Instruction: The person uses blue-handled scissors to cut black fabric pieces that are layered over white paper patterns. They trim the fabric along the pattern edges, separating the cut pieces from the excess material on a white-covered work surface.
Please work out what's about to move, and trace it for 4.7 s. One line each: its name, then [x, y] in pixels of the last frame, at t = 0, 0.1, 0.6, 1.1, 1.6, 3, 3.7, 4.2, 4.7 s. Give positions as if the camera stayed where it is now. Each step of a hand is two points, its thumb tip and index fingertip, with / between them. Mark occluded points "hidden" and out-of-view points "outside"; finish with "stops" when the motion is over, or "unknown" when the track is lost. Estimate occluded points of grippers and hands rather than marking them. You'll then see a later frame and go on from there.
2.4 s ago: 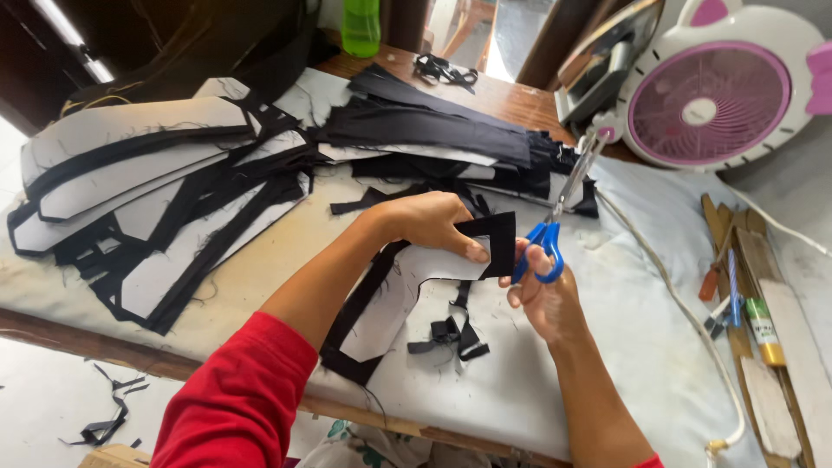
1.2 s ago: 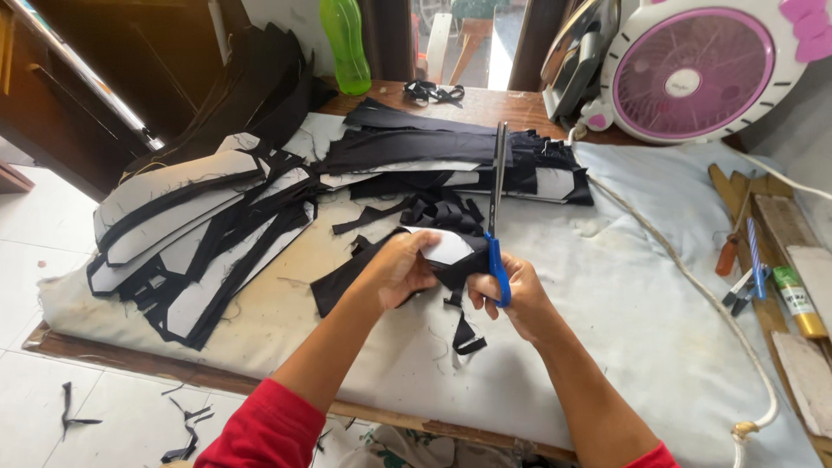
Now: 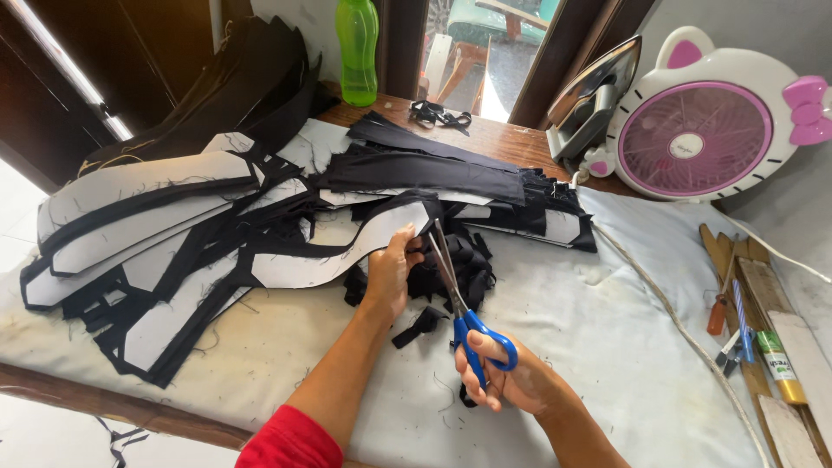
blue-handled scissors: [462, 309] [460, 307] [479, 298] [478, 300] [484, 293] [490, 287] [491, 289] [455, 323] [455, 323]
black fabric strip with white pattern: [341, 263] [340, 261] [366, 266] [364, 269] [376, 265] [384, 266] [376, 263] [345, 226] [349, 227]
left hand: [412, 230]/[419, 237] [417, 230]/[424, 241] [446, 248]/[455, 275] [441, 252]/[451, 269] [456, 265]/[462, 289] [459, 275]/[459, 299] [442, 258]/[446, 278] [396, 222]/[397, 228] [400, 224]/[403, 229]
right hand: [467, 335]/[460, 370] [467, 335]/[458, 369] [476, 318]/[465, 350] [469, 321]/[469, 353] [479, 314]/[466, 345] [488, 308]/[468, 339] [480, 314]/[479, 346] [454, 348]/[466, 381] [451, 350]/[468, 383]

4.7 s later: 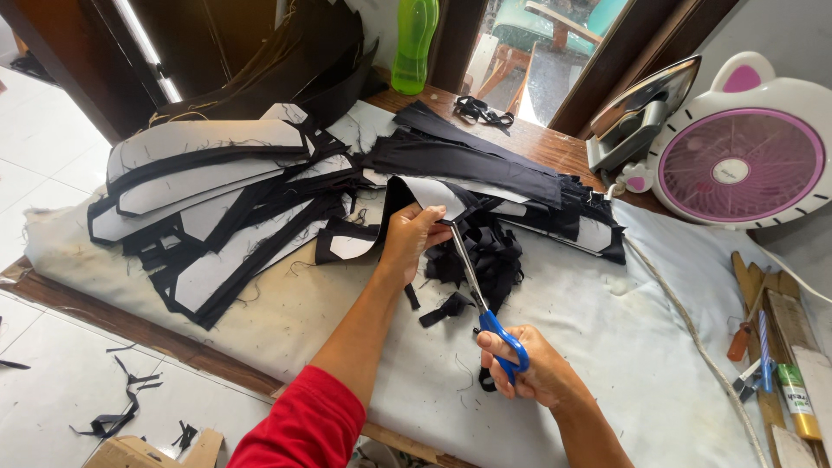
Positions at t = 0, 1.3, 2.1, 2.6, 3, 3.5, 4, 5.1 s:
blue-handled scissors: [484, 309] [536, 279] [537, 278] [512, 290] [502, 291] [496, 295] [493, 296] [503, 289]
black fabric strip with white pattern: [393, 205] [421, 253] [291, 121] [397, 203] [401, 201] [395, 207] [393, 212] [399, 224]
left hand: [442, 209]/[444, 214] [399, 250]/[395, 221] [333, 139]/[343, 132] [457, 203]/[460, 203] [475, 208]/[479, 214] [476, 210]/[438, 251] [468, 207]/[474, 205] [480, 220]/[484, 218]
right hand: [478, 334]/[489, 367] [522, 293]/[514, 321] [518, 293]/[513, 322] [504, 308]/[484, 335] [497, 316]/[480, 342] [490, 322]/[474, 345] [484, 323]/[479, 349] [496, 314]/[482, 340]

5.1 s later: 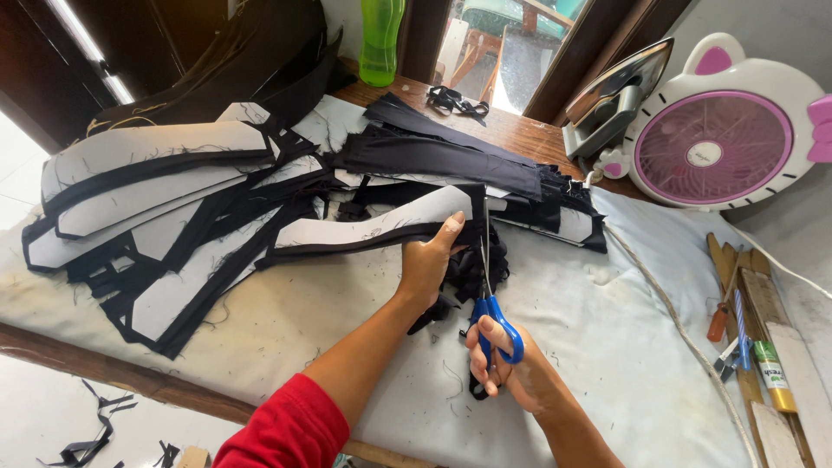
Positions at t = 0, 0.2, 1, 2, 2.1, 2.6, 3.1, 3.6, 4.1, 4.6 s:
blue-handled scissors: [487, 291] [488, 291] [490, 291] [472, 300] [473, 300] [482, 296] [483, 293] [486, 292] [489, 291] [483, 296]
left hand: [461, 221]/[464, 217] [466, 221]/[467, 225] [466, 226]/[470, 219] [423, 199]/[424, 191] [425, 199]/[425, 195] [452, 217]/[451, 212] [460, 222]/[461, 220] [463, 226]/[464, 221] [468, 227]/[469, 223] [459, 223]/[462, 219]

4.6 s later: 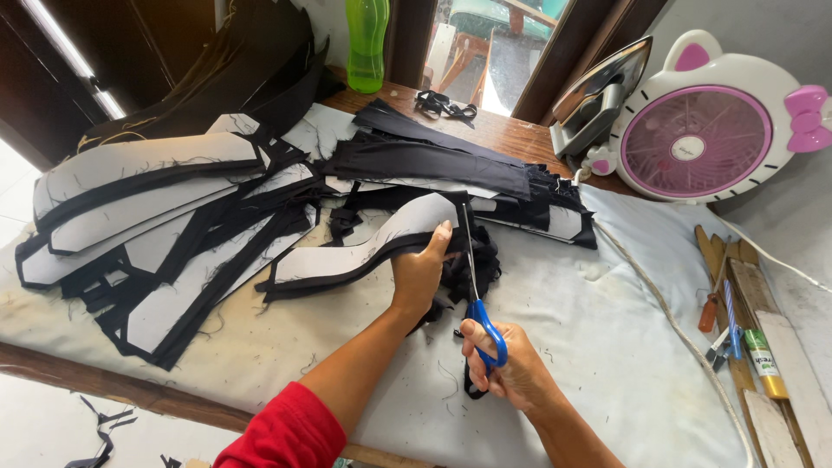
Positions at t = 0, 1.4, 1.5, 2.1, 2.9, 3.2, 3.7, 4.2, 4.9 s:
black fabric strip with white pattern: [372, 247] [360, 242] [360, 241] [363, 243] [364, 244] [364, 244] [363, 233] [353, 206] [351, 209]
left hand: [448, 225]/[451, 221] [438, 232]/[427, 244] [433, 230]/[427, 240] [432, 241]/[458, 212] [438, 246]/[441, 255] [437, 245]/[448, 250] [432, 232]/[429, 240] [416, 216]/[390, 230] [415, 217]/[391, 230]

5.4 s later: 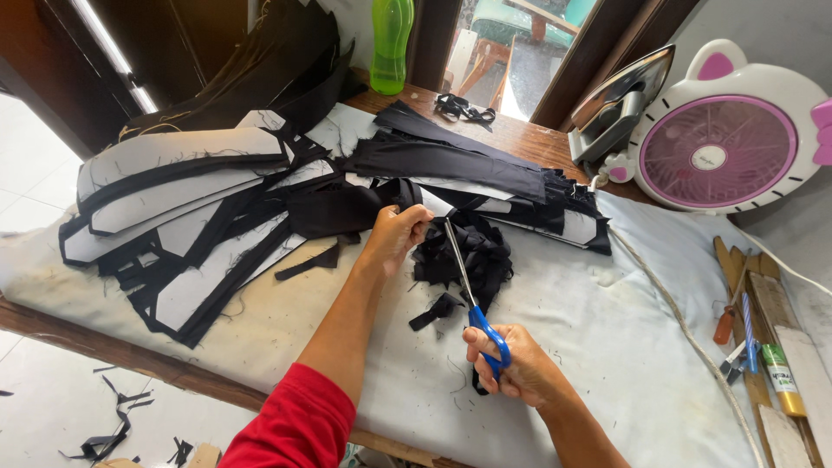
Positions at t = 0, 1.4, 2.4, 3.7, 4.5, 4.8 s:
blue-handled scissors: [473, 304] [485, 292] [538, 270] [548, 271] [543, 280] [553, 287]
black fabric strip with white pattern: [367, 203] [194, 82] [213, 184] stops
black fabric strip with white pattern: [449, 164] [449, 164] [449, 164] [434, 191] [428, 285] [417, 284]
left hand: [430, 216]/[405, 226] [110, 51]/[78, 25] [449, 174]/[450, 147] [472, 200]/[456, 206] [517, 303]/[518, 292] [469, 287]/[447, 248]
right hand: [464, 330]/[473, 360] [474, 317]/[477, 346] [515, 292]/[502, 298] [526, 277]/[512, 303] [539, 281]/[501, 306] [547, 281]/[512, 302]

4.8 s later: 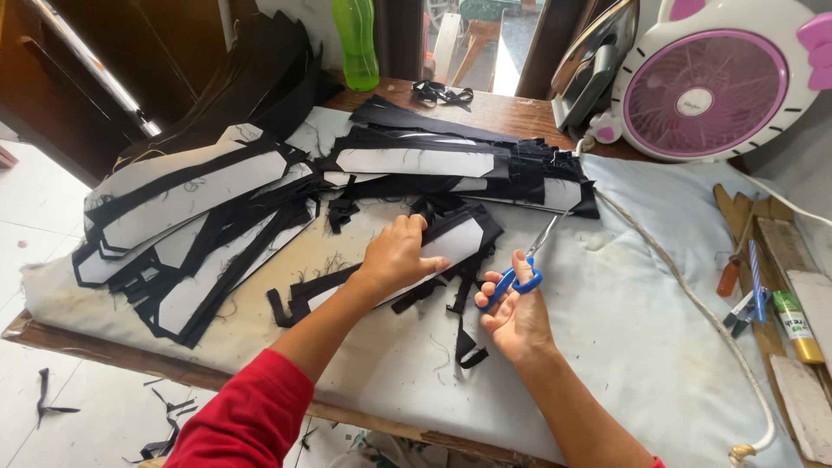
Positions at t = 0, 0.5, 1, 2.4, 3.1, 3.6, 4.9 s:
blue-handled scissors: [529, 256] [524, 257] [506, 249] [456, 269] [457, 270] [454, 273] [493, 250]
black fabric strip with white pattern: [393, 269] [397, 271] [400, 248] [388, 283] [388, 287] [387, 285] [352, 258]
left hand: [446, 266]/[422, 231] [456, 256]/[445, 232] [447, 205]/[433, 197] [412, 220]/[406, 216] [416, 231]/[410, 224] [411, 231]/[404, 223] [378, 256]/[386, 266]
right hand: [521, 251]/[491, 276] [514, 251]/[485, 279] [492, 256]/[470, 282] [452, 292]/[444, 323] [452, 289]/[450, 322] [446, 293]/[450, 326] [481, 257]/[463, 289]

